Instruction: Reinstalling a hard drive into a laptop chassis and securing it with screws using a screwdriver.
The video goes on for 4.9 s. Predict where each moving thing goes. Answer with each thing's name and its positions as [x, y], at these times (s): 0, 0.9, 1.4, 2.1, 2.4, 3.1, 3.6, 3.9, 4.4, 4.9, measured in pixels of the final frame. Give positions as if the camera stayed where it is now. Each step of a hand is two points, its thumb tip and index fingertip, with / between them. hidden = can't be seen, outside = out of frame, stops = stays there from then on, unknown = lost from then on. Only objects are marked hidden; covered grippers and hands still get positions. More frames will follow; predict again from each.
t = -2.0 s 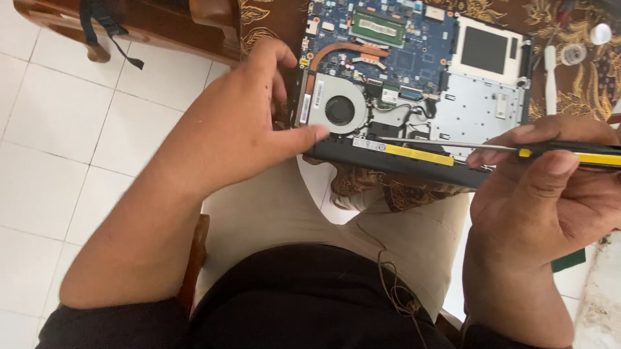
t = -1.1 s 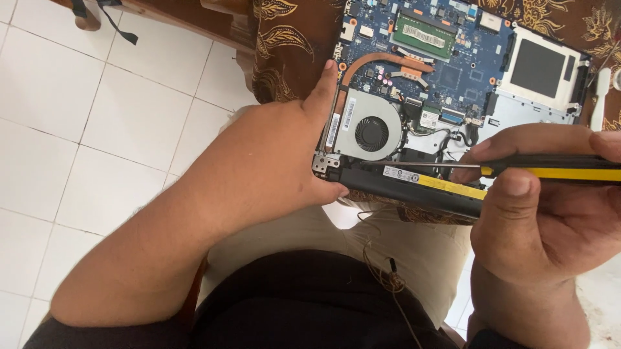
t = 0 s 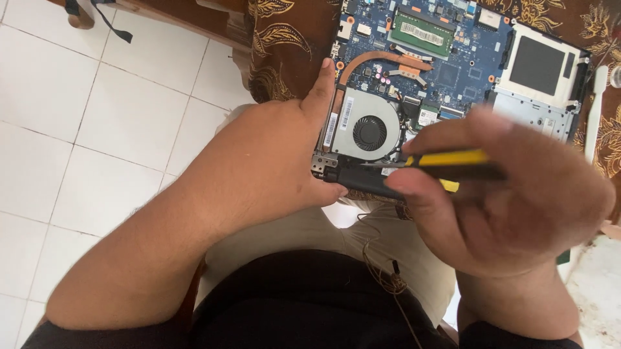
yellow and black screwdriver: [427, 162] [432, 149] [435, 153] [430, 154] [428, 146] [424, 159] [425, 157] [420, 160] [592, 156] [570, 241]
left hand: [344, 195]/[331, 58] [342, 195]/[329, 59] [346, 195]/[331, 57] [346, 195]/[332, 60] [343, 196]/[331, 61] [344, 196]/[329, 60] [344, 196]/[331, 59] [345, 197]/[332, 58] [343, 194]/[328, 56] [377, 207]/[401, 127]
right hand: [403, 155]/[505, 105] [419, 150]/[477, 91] [425, 150]/[467, 96] [454, 147]/[493, 85] [424, 134]/[474, 72] [486, 167]/[459, 107] [447, 151]/[478, 110] [432, 154]/[474, 121] outside/[601, 181] [522, 235]/[558, 208]

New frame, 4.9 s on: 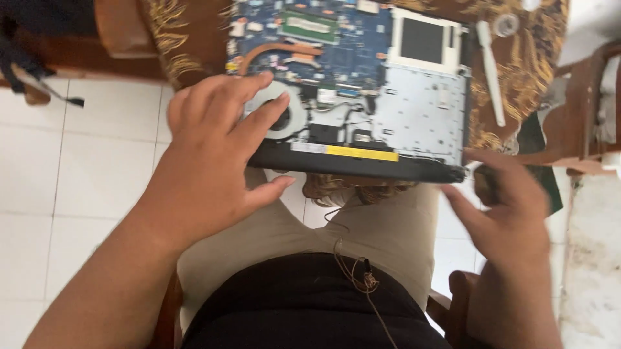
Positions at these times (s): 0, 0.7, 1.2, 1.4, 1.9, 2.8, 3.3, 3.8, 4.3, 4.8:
yellow and black screwdriver: [485, 182] [465, 181] [474, 182] [474, 185] [468, 180] [530, 29] [522, 24] [524, 25] [512, 34] [526, 34]
left hand: [293, 182]/[282, 104] [312, 183]/[302, 143] [304, 187]/[285, 133] [301, 186]/[285, 132] [301, 183]/[286, 130] [292, 185]/[287, 130] stops
right hand: [448, 187]/[468, 155] [428, 190]/[447, 165] [430, 190]/[445, 164] [429, 190]/[448, 168] [429, 188]/[440, 162] [517, 33]/[519, 28] [502, 31]/[517, 51] [504, 37]/[513, 54] [496, 41]/[515, 61] [495, 47]/[513, 57]

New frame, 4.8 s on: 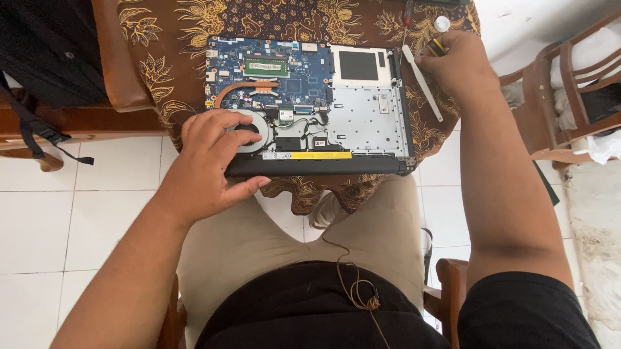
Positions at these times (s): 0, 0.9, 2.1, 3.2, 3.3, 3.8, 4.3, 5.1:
yellow and black screwdriver: [437, 46] [476, 38] [374, 253] [435, 218] [436, 218] [424, 205] [419, 176] [510, 88]
tiny screw: hidden hidden [329, 236] [316, 203] [316, 204] [310, 196] [308, 188] [386, 136]
left hand: [267, 179]/[259, 139] [272, 188]/[265, 146] [324, 229]/[328, 230] [310, 201]/[313, 200] [310, 201]/[313, 201] [307, 195]/[308, 195] [307, 198]/[306, 186] [342, 208]/[344, 189]
right hand: [419, 59]/[433, 64] [454, 37]/[455, 44] [357, 281]/[340, 248] [457, 229]/[492, 224] [459, 231]/[492, 224] [445, 216]/[475, 205] [444, 179]/[464, 166] [552, 120]/[518, 68]

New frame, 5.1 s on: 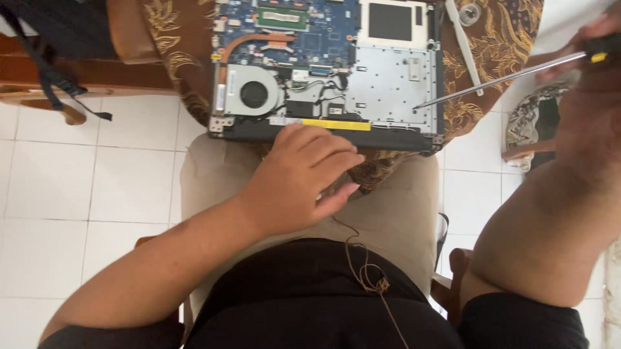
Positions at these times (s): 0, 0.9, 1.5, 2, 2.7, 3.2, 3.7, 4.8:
yellow and black screwdriver: [587, 53] [536, 82] [518, 87] [508, 92] [503, 88] [507, 95] [506, 94] [501, 91]
tiny screw: [415, 108] [438, 106] [432, 108] [434, 103] [438, 91] [436, 94] [437, 91] [435, 104]
left hand: [355, 184]/[360, 163] [377, 139]/[365, 117] stops
right hand: outside/[601, 28] [547, 68]/[573, 51] [526, 78]/[553, 59] [506, 96]/[553, 67] [520, 100]/[559, 62] [526, 105]/[557, 75] [529, 109]/[560, 68] [510, 98]/[572, 52]

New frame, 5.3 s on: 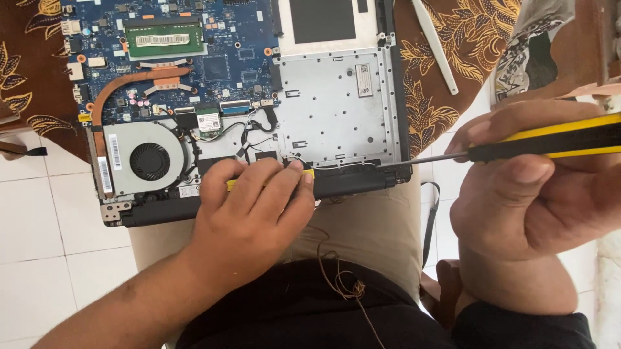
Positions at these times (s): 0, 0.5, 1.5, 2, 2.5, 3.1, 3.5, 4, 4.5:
yellow and black screwdriver: [495, 151] [472, 151] [459, 157] [463, 139] [541, 131] [425, 63] [434, 55] stops
left hand: [300, 170]/[302, 188] [305, 172]/[300, 190] [324, 192]/[292, 186] [321, 192]/[294, 180] [292, 169]/[291, 190] [291, 191]/[290, 192] [226, 223]/[223, 220] [187, 218]/[175, 203] [171, 214]/[158, 203]
right hand: [536, 159]/outside [508, 153]/[586, 110] [476, 160]/[561, 139] [451, 151]/[553, 96] [513, 137]/[612, 81] [433, 68]/[432, 42] [434, 67]/[432, 39] [431, 60]/[429, 41] [428, 62]/[429, 42]

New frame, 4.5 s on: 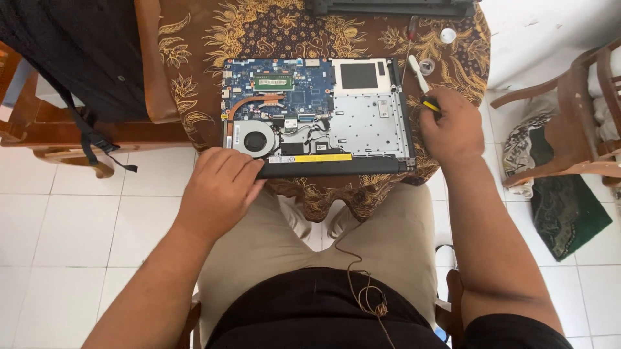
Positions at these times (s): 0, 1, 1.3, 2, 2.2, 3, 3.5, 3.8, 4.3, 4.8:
yellow and black screwdriver: [432, 106] [427, 105] [428, 104] outside outside outside outside outside outside outside
left hand: [262, 176]/[260, 164] [277, 183]/[272, 169] [292, 215]/[294, 207] [285, 231]/[288, 222] [285, 229]/[285, 221] [250, 202]/[255, 196] [270, 206]/[276, 200] [270, 207]/[278, 202] [296, 215]/[305, 209] [285, 229]/[299, 221]
right hand: [427, 108]/[427, 97] [423, 110]/[421, 99] [424, 108]/[421, 100] outside outside outside outside outside outside outside

